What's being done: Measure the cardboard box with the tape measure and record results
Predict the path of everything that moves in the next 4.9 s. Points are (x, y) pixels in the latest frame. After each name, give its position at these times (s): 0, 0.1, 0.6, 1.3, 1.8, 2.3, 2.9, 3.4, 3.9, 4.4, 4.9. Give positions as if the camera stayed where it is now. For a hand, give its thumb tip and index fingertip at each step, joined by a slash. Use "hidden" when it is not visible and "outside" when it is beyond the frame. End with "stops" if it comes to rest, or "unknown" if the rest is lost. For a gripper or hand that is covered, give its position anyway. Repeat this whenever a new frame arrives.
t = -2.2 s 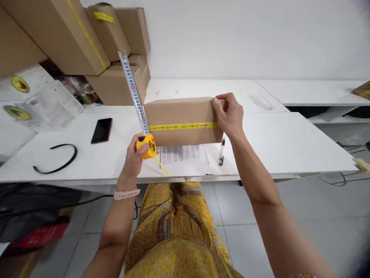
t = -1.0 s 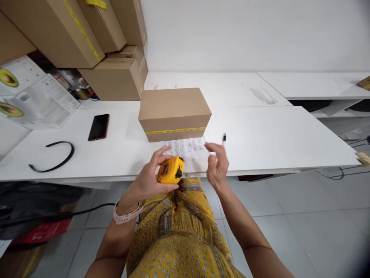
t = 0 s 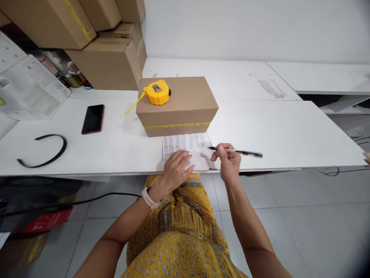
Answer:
black and white pen: (235, 151) (222, 146) (212, 140) (213, 141) (213, 142) (214, 141) (215, 140) (215, 140) (213, 140) (214, 140) (218, 139)
left hand: (193, 163)/(192, 155) (196, 173)/(193, 159) (200, 171)/(197, 156) stops
right hand: (219, 146)/(215, 149) (214, 141)/(206, 149) (203, 139)/(205, 144) (196, 145)/(200, 149) (195, 146)/(200, 150) (196, 145)/(201, 150) (197, 144)/(201, 149) (198, 143)/(203, 149) (196, 144)/(203, 149) (198, 143)/(203, 149) (199, 142)/(204, 146)

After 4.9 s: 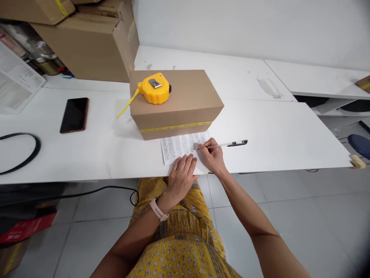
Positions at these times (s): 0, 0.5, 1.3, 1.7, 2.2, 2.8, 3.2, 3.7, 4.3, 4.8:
black and white pen: (224, 145) (220, 143) (218, 144) (217, 144) (218, 143) (219, 143) (219, 143) (220, 143) (233, 147) (227, 151)
right hand: (199, 144)/(203, 149) (198, 146)/(203, 150) (197, 146)/(202, 150) (197, 146)/(202, 151) (198, 147)/(202, 151) (198, 146)/(203, 150) (198, 146)/(203, 150) (199, 146)/(204, 150) (233, 137)/(227, 134) (243, 137)/(238, 128)

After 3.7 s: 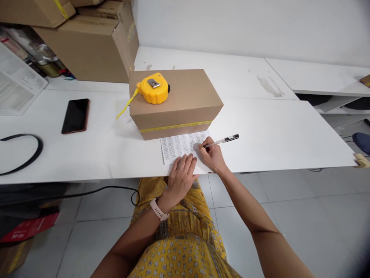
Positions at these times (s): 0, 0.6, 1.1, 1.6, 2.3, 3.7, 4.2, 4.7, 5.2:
brown cardboard box with yellow tape stripe: (175, 103) (175, 103) (175, 103) (175, 103) (175, 103) (175, 103) (175, 103) (173, 111) (183, 102)
yellow tape measure: (154, 89) (154, 89) (155, 88) (194, 105) (98, 89) (185, 150) (191, 157) (117, 143) (130, 134)
black and white pen: (219, 142) (233, 147) (227, 149) stops
left hand: (198, 174)/(195, 158) (194, 173)/(193, 163) (167, 101)/(150, 70) (219, 86)/(203, 98) (100, 74)/(109, 85) (198, 153)/(198, 149) (207, 153)/(205, 152) (122, 143)/(113, 129) (150, 139)/(134, 115)
right hand: (199, 145)/(204, 149) (234, 136)/(227, 134) (243, 136)/(238, 128) (235, 75)/(214, 101) (210, 87)/(215, 92) (179, 63)/(180, 75) (177, 68)/(183, 75) (222, 101)/(213, 97) (220, 63)/(207, 66)

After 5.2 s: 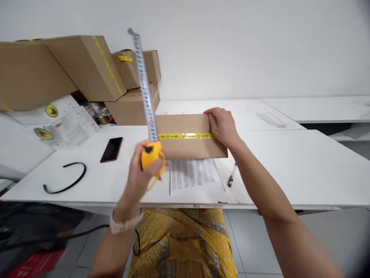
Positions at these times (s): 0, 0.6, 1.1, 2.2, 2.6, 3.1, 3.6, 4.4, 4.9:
yellow tape measure: (153, 158) (202, 209) (203, 208) (154, 174) (186, 250) (181, 200) (183, 124) stops
black and white pen: (233, 175) (233, 175) (233, 175) (233, 175) (233, 175) (233, 175) (241, 172) (242, 173) (237, 172)
left hand: (165, 160)/(156, 146) (215, 219)/(204, 193) (216, 220)/(204, 193) (166, 180)/(156, 164) outside/(197, 227) (191, 216)/(179, 178) (190, 130)/(184, 119) (204, 181)/(207, 172) (204, 180)/(207, 172)
right hand: (212, 112)/(205, 114) (209, 115)/(196, 111) (210, 114)/(198, 109) (224, 138)/(223, 132) (264, 166)/(251, 164) (245, 174)/(244, 175) (246, 168)/(239, 163) (217, 169)/(218, 175) (213, 168)/(220, 174)

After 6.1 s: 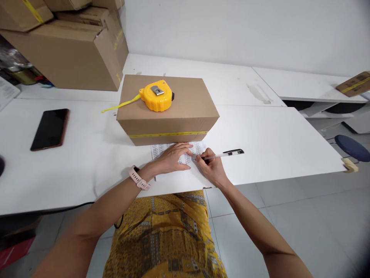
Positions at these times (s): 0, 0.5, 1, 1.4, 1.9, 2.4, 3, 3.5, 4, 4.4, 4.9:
black and white pen: (221, 155) (219, 154) (221, 154) (221, 154) (221, 154) (222, 153) (222, 154) (223, 153) (224, 152) (224, 152) (231, 153)
right hand: (196, 156)/(202, 161) (195, 157)/(202, 162) (197, 155)/(203, 160) (197, 156)/(203, 161) (197, 156)/(204, 161) (199, 155)/(205, 160) (199, 156)/(205, 160) (200, 155)/(206, 160) (201, 155)/(206, 159) (201, 155)/(206, 159) (206, 151)/(211, 156)

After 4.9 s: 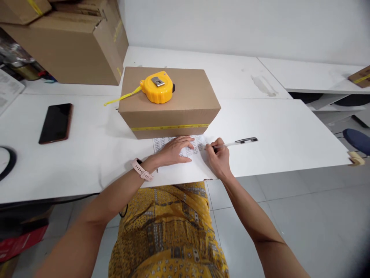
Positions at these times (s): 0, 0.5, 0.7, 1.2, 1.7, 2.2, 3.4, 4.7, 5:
brown cardboard box with yellow tape stripe: (169, 103) (169, 103) (169, 103) (169, 103) (169, 103) (169, 103) (169, 103) (176, 98) (175, 96)
yellow tape measure: (158, 87) (158, 87) (157, 92) (184, 91) (100, 72) (99, 86) (187, 159) (169, 174) (191, 193)
black and white pen: (232, 144) (225, 148) (225, 153) stops
left hand: (189, 160)/(193, 151) (191, 164)/(193, 156) (169, 114)/(165, 100) (196, 74)/(189, 69) (89, 45)/(107, 68) (90, 66)/(104, 82) (195, 161)/(192, 156) (178, 189)/(170, 157) (204, 204)/(196, 178)
right hand: (208, 144)/(212, 149) (232, 139)/(223, 130) (236, 138)/(231, 127) (233, 89)/(215, 91) (221, 80)/(227, 83) (202, 88)/(203, 91) (185, 66)/(183, 82) (215, 53)/(206, 56) (216, 59)/(196, 43)

